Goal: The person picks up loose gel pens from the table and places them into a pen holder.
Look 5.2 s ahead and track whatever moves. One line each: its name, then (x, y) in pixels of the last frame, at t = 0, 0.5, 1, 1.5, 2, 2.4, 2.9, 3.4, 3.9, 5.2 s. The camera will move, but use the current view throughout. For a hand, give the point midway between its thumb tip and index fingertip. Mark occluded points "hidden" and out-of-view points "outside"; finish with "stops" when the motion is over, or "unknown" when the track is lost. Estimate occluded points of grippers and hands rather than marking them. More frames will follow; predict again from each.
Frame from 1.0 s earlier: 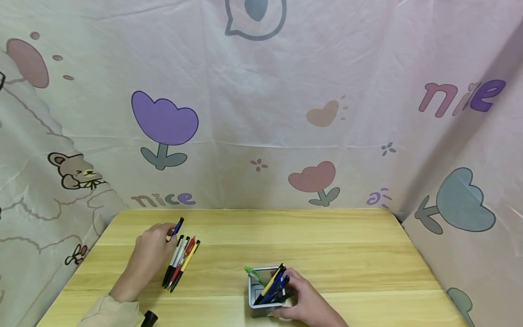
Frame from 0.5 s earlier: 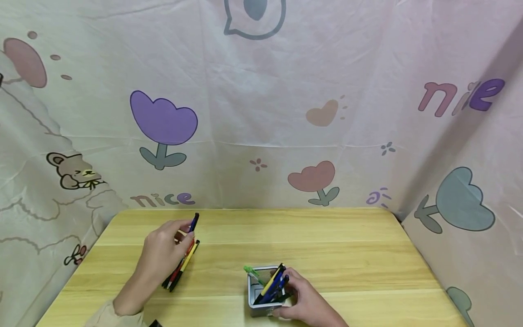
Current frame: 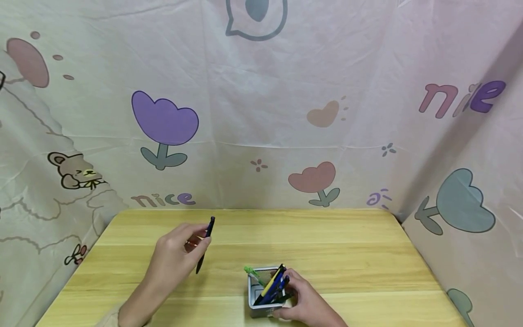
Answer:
dark blue gel pen: (205, 245) (226, 252) (249, 261) (264, 271) (270, 280) (273, 285) (275, 288) (275, 289) (273, 292) hidden
left hand: (203, 237) (223, 248) (246, 259) (263, 270) (270, 280) (272, 286) (273, 293) (274, 294) (270, 285) (181, 243)

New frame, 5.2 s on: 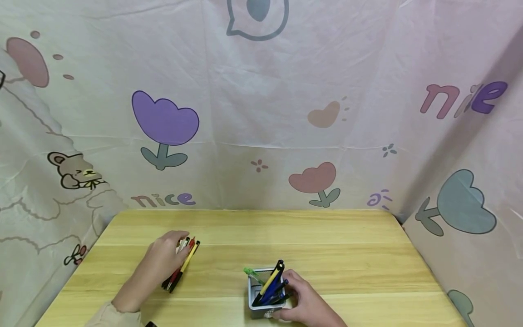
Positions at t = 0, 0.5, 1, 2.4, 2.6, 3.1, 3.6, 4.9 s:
white pen with black grip: (173, 260) (173, 260) (173, 260) (171, 259) (171, 257) (176, 248) (182, 245) (227, 252)
left hand: (181, 243) (168, 247) (168, 250) (167, 256) (166, 254) (170, 248) (178, 242) (225, 252)

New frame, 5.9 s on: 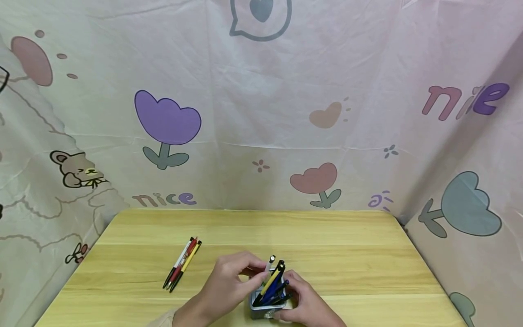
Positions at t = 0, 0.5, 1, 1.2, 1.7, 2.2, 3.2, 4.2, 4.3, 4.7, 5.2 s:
white pen with black grip: (266, 275) (271, 283) (274, 292) stops
left hand: (264, 277) (270, 288) (274, 298) (273, 300) (272, 299) (271, 300) (257, 272) (204, 247) (199, 246) (184, 247) (176, 253)

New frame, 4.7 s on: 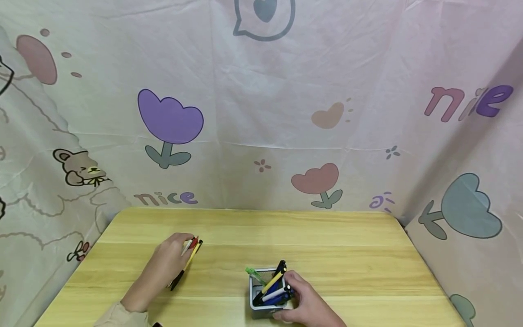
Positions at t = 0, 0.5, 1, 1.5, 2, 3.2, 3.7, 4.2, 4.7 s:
white pen with black clip: (186, 246) (186, 246) (186, 246) (177, 256) (179, 255) (188, 241) (205, 246) (219, 250) (236, 256)
left hand: (185, 246) (177, 251) (175, 254) (173, 257) (174, 258) (184, 242) (201, 241) (214, 245) (234, 251)

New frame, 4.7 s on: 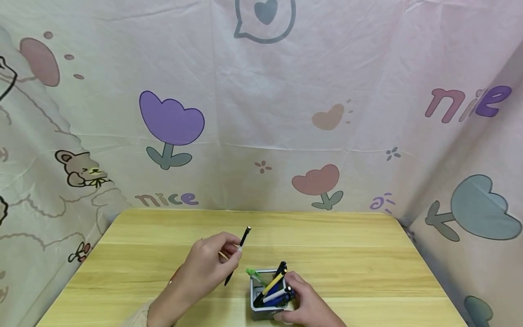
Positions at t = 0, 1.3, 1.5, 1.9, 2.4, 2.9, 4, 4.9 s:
white pen with black clip: (237, 255) (273, 282) (274, 284) (274, 285) (277, 289) stops
left hand: (234, 252) (271, 283) (272, 285) (273, 290) (274, 295) (270, 298) (275, 283) (232, 245)

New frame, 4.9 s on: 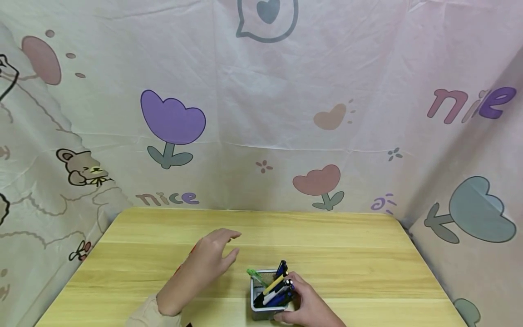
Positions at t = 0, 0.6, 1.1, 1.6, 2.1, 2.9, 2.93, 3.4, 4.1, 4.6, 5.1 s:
red gel pen: (186, 261) (186, 261) (186, 261) (186, 261) (186, 257) (192, 246) (193, 245) (206, 243) (225, 247) (252, 259) (272, 272)
left hand: (233, 245) (205, 240) (187, 247) (184, 253) (183, 256) (190, 245) (190, 244) (203, 238) (226, 244) (251, 257) (272, 271)

